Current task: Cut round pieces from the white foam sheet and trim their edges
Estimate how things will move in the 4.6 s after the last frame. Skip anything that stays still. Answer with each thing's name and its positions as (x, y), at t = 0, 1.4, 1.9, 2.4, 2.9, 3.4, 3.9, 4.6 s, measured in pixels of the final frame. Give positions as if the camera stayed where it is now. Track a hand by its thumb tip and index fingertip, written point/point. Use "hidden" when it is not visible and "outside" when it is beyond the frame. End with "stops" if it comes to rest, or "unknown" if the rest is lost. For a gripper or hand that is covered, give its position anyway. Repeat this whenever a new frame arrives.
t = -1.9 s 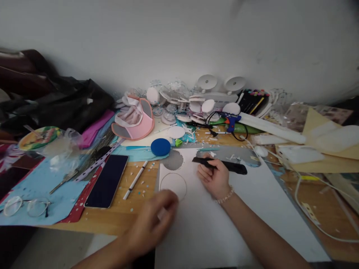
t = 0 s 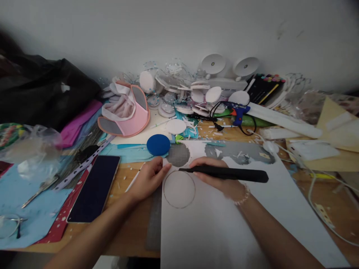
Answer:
black utility knife: (223, 173) (229, 171) (228, 179) (230, 178) (237, 178) (237, 179) (232, 183) (237, 182)
right hand: (196, 173)/(191, 169) (202, 172)/(197, 168) (200, 175)/(194, 172) (203, 176)/(200, 173) (206, 175)/(204, 173) (206, 175)/(204, 172) (204, 179)/(198, 174) (206, 178)/(204, 176)

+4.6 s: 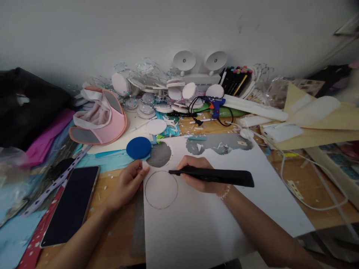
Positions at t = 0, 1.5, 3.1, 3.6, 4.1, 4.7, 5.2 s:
black utility knife: (211, 176) (213, 188) (216, 187) (209, 198) (217, 196) (216, 194) (222, 187)
white foam sheet: (213, 202) (208, 190) (209, 191) (209, 191) (210, 192) stops
left hand: (149, 167)/(144, 177) (156, 183)/(164, 181) stops
right hand: (184, 176)/(181, 175) (188, 179)/(182, 176) (189, 180)/(185, 179) (184, 185)/(187, 192) (184, 185)/(188, 190) (184, 182)/(182, 184) (186, 183)/(184, 185)

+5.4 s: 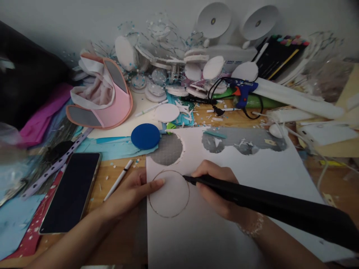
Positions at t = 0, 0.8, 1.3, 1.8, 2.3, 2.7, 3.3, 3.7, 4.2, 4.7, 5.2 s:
black utility knife: (259, 202) (261, 169) (255, 168) (238, 169) (218, 158) stops
white foam sheet: (237, 207) (237, 211) (237, 213) (237, 229) (231, 221) stops
left hand: (166, 182)/(173, 175) (167, 190)/(174, 179) (166, 189)/(170, 185) (164, 191)/(162, 188) stops
right hand: (201, 184)/(199, 187) (213, 160)/(213, 159) (218, 157)/(216, 153) (200, 154)/(199, 150) (186, 157)/(190, 165) (182, 159)/(187, 166) (181, 162)/(185, 168) (180, 161)/(184, 167) (181, 164)/(183, 169) (180, 163)/(185, 168) (182, 161)/(187, 167)

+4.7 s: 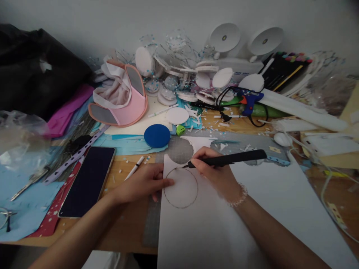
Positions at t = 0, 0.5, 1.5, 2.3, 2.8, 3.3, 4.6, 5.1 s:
black utility knife: (225, 160) (227, 159) (223, 157) (254, 154) (278, 161) (289, 169) (289, 193) (262, 160)
white foam sheet: (239, 214) (239, 214) (240, 216) (246, 217) (257, 221) (262, 225) (261, 218) (253, 223)
left hand: (176, 183)/(172, 183) (176, 183)/(171, 184) (176, 181)/(167, 184) (177, 183)/(172, 183) (182, 187)/(186, 182) (182, 191)/(189, 185) (179, 189)/(184, 186) (183, 190)/(185, 184)
right hand: (191, 160)/(195, 165) (194, 158)/(197, 164) (193, 157)/(199, 165) (219, 148)/(231, 162) (241, 149)/(249, 168) (234, 154)/(232, 165) (219, 171)/(224, 184) (232, 146)/(226, 157)

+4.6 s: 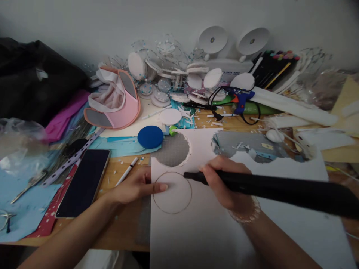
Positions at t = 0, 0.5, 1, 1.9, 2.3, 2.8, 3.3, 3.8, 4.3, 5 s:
black utility knife: (264, 187) (244, 157) (220, 151) (204, 143) (206, 144) (208, 148) (206, 146) (206, 144) (210, 140) (245, 140)
white foam sheet: (244, 213) (236, 218) (231, 218) (219, 206) (222, 207) (222, 207) (221, 208) (221, 208) (223, 208) (234, 211)
left hand: (168, 188)/(174, 184) (172, 189)/(175, 182) (171, 182)/(173, 165) (171, 187)/(170, 163) (171, 186)/(170, 165) (171, 186)/(171, 163) (171, 185)/(170, 163) (171, 185)/(171, 163) (171, 184)/(170, 162) (170, 186)/(172, 187)
right hand: (203, 168)/(207, 181) (216, 145)/(212, 155) (193, 153)/(195, 141) (181, 149)/(188, 149) (180, 151)/(187, 150) (175, 159)/(182, 155) (176, 156)/(184, 153) (175, 154)/(188, 152) (180, 150)/(192, 149) (214, 141)/(224, 144)

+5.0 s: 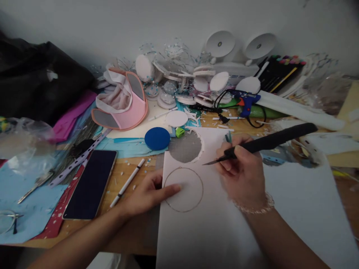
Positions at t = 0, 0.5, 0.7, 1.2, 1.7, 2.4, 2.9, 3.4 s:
black utility knife: (263, 143) (275, 148) (276, 160) (272, 161) (271, 162) (280, 157) (291, 168) (288, 184)
white foam sheet: (250, 215) (254, 217) (254, 216) (252, 216) (252, 216) (254, 215) (254, 221) (255, 219)
left hand: (182, 188)/(182, 189) (180, 191)/(184, 189) (181, 190)/(183, 188) (181, 189)/(183, 188) (180, 189)/(182, 189) (183, 190)/(189, 184) (182, 194)/(187, 183) (177, 172)/(170, 186)
right hand: (229, 144)/(238, 147) (213, 155)/(232, 156) (202, 163)/(224, 164) (198, 163)/(220, 165) (199, 160)/(217, 164) (218, 154)/(218, 160) (213, 160)/(216, 169) (206, 169)/(209, 173)

